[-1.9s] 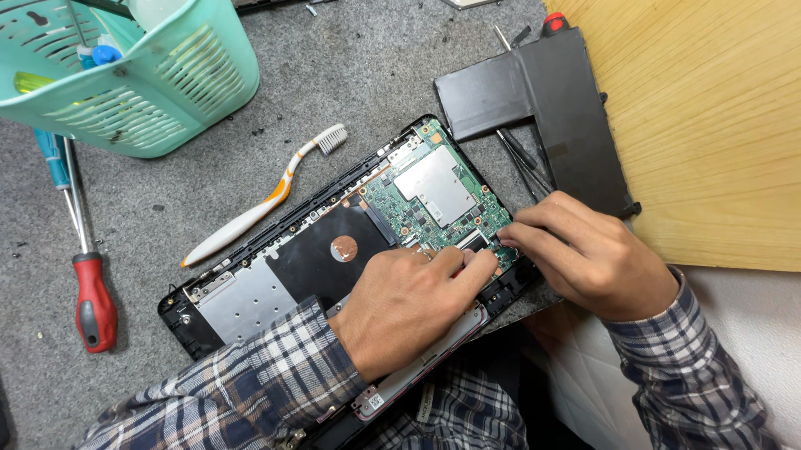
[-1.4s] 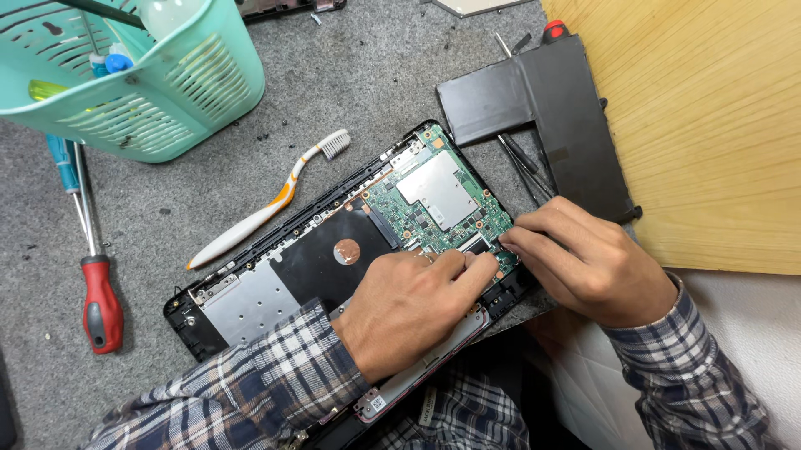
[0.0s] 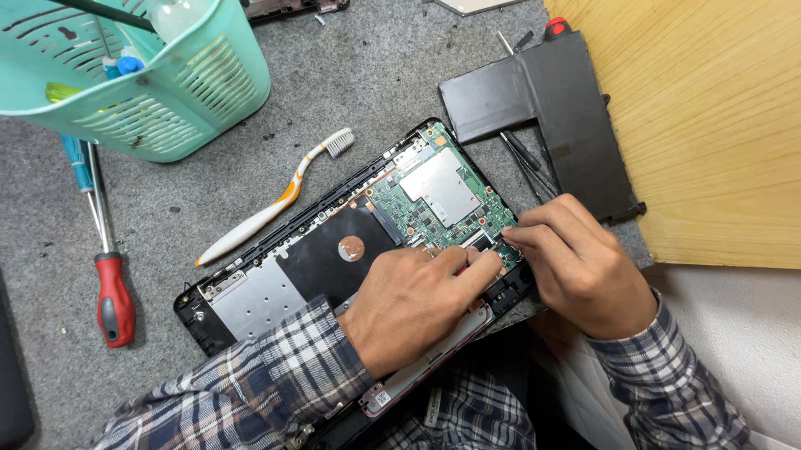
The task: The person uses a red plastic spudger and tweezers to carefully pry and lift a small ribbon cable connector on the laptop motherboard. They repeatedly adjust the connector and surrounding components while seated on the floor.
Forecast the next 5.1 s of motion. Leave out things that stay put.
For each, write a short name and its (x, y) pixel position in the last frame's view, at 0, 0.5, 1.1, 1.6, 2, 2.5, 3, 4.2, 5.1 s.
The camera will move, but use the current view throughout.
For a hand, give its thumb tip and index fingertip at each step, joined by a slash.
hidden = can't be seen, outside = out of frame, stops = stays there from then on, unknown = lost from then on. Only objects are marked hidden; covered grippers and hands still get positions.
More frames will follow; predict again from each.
left hand: (478, 281)/(471, 277) (466, 271)/(471, 276) (482, 280)/(475, 272) (471, 280)/(477, 271) (474, 282)/(473, 274) (462, 277)/(477, 264) stops
right hand: (524, 231)/(512, 234) (521, 240)/(508, 225) (502, 248)/(514, 248) (504, 245)/(507, 244) (510, 246)/(506, 245) stops

